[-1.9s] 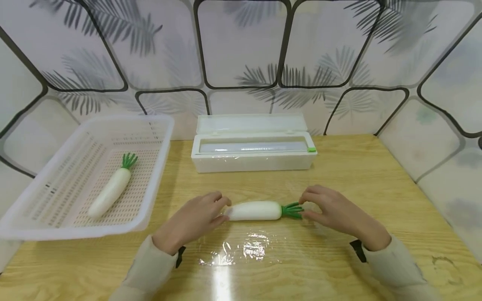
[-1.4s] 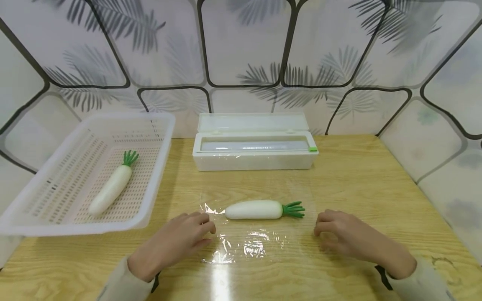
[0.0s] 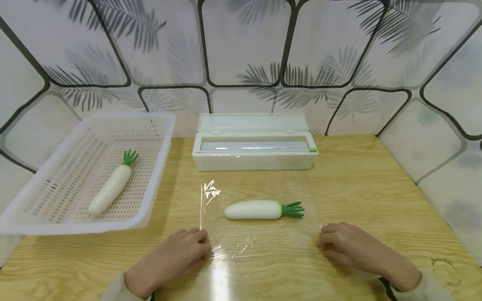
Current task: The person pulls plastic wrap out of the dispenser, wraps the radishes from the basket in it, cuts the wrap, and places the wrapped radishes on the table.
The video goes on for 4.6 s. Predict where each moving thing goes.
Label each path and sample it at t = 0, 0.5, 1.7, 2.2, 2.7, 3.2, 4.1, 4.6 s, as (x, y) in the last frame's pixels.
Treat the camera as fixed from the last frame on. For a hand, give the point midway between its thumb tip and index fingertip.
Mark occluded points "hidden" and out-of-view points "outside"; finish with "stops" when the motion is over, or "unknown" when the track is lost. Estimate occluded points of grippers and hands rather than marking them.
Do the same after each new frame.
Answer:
clear plastic wrap sheet: (258, 215) (259, 207) (259, 195) (258, 195) stops
left hand: (204, 261) (201, 240) (205, 194) (207, 201) (208, 209) (209, 204) (225, 216) (225, 215)
right hand: (323, 254) (324, 239) (312, 191) (307, 198) (306, 204) (307, 193) (286, 214) (287, 214)

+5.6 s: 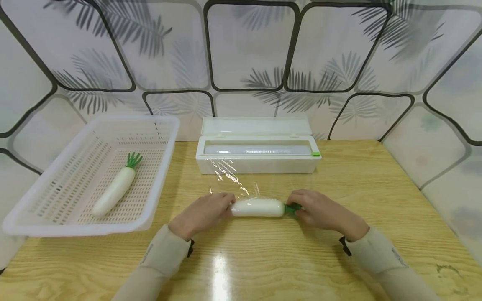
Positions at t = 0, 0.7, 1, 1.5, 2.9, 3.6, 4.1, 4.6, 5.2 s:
white radish with green top: (264, 207) (263, 200) (263, 198) (262, 194) (262, 183) (263, 186) (264, 185) (264, 187) (264, 191)
clear plastic wrap sheet: (260, 191) (259, 186) (258, 186) (258, 185) (259, 179) (261, 182) (261, 182) (262, 183) (267, 187)
left hand: (232, 209) (234, 198) (235, 196) (234, 194) (233, 183) (233, 184) (233, 183) (238, 180) (261, 165)
right hand: (292, 210) (289, 204) (289, 200) (290, 196) (290, 180) (291, 185) (290, 182) (304, 167) (313, 157)

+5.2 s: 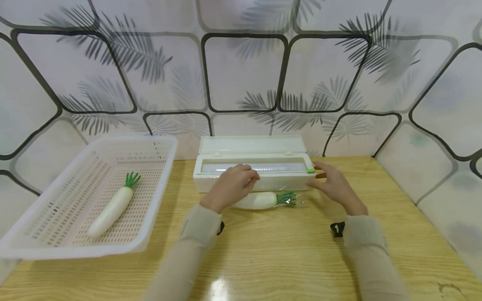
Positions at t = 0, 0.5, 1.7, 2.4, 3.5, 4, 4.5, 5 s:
small green slide cutter: (311, 171) (311, 171) (311, 171) (311, 172) (295, 172) (260, 173) (225, 174) (224, 172)
left hand: (257, 181) (276, 177) (310, 171) (310, 171) (293, 171) (260, 173) (224, 175) (222, 173)

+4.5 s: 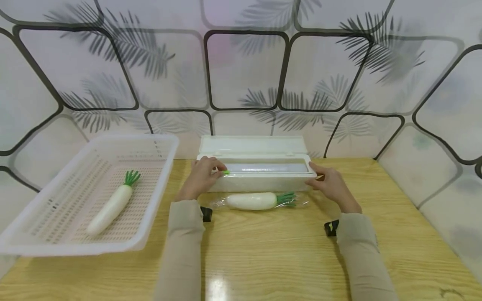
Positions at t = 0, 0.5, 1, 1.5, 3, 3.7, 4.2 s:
clear plastic wrap sheet: (258, 196) (258, 196) (258, 196) (258, 196) (261, 184) stops
small green slide cutter: (226, 172) (225, 171) (207, 170) (199, 171) hidden hidden hidden
left hand: (225, 173) (223, 172) (205, 171) (198, 170) (212, 174) stops

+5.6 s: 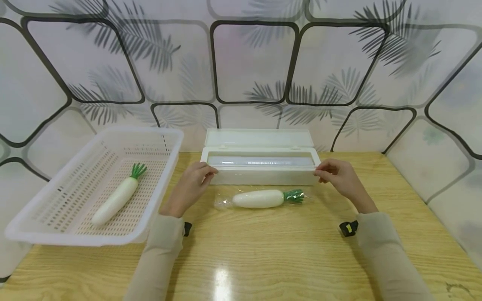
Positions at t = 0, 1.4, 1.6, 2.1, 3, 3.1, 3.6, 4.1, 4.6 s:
clear plastic wrap sheet: (264, 192) (265, 200) (265, 200) (265, 200) (264, 198) (264, 197) (263, 201) stops
left hand: (215, 175) (217, 210) (217, 211) (218, 209) (229, 200) (229, 201) (229, 199) (231, 203) (226, 199)
right hand: (315, 172) (321, 200) (318, 203) (312, 202) (302, 196) (302, 197) stops

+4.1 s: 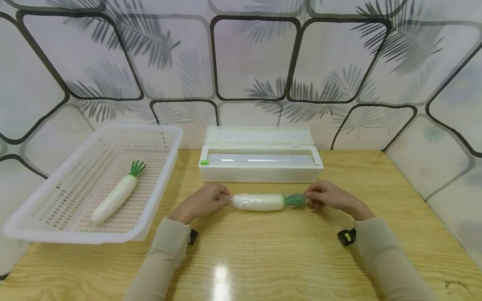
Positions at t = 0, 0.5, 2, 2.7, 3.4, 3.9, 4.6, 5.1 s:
right hand: (304, 199) (305, 198) (306, 202) (311, 196) (315, 202) (298, 187) (281, 196) (284, 197)

